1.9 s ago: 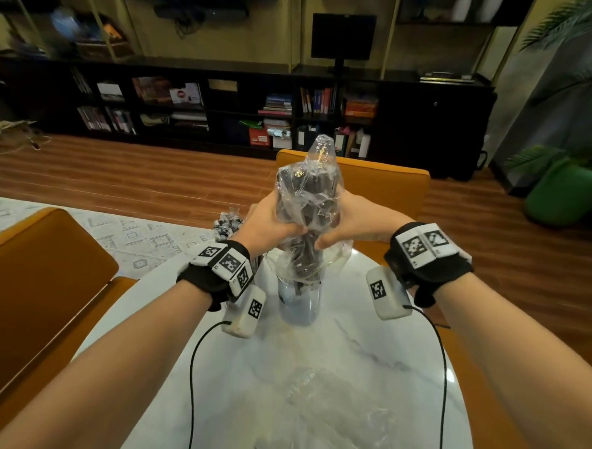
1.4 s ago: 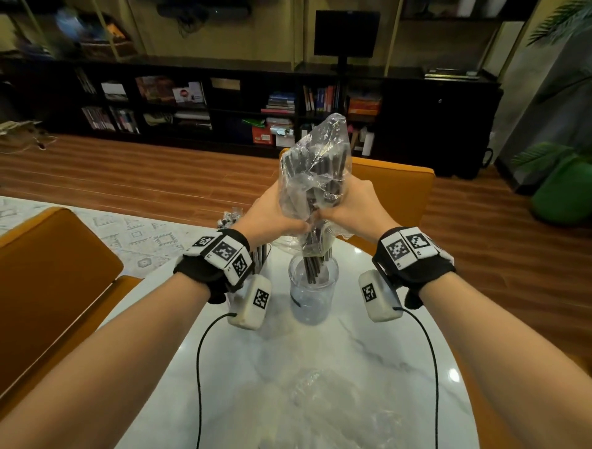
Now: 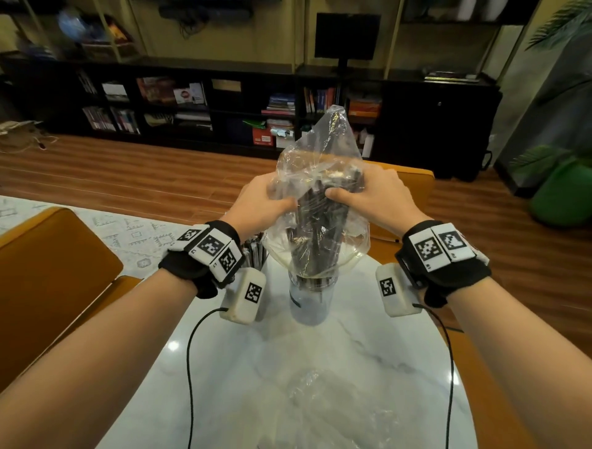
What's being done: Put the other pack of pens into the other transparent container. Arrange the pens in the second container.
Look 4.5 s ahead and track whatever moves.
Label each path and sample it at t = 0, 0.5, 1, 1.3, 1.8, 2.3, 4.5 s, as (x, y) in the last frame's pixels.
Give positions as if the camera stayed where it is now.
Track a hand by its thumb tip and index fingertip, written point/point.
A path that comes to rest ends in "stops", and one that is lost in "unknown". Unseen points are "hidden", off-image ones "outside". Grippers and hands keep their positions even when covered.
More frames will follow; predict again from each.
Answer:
bundle of wrapped black pens: (317, 231) (314, 248) (316, 261) (317, 263) (315, 267) (315, 267) hidden
clear plastic packaging bag: (319, 193) (321, 199) (322, 200) (326, 196) (317, 210) (324, 205) hidden
left hand: (298, 201)/(297, 197) (298, 198)/(292, 203) (301, 199)/(292, 188) (298, 200)/(300, 189) (283, 208)/(289, 202) (303, 206)/(296, 171) unknown
right hand: (323, 189)/(331, 177) (334, 185)/(343, 183) (338, 187)/(345, 177) (344, 181)/(357, 175) (339, 195)/(337, 186) (339, 208)/(354, 165) unknown

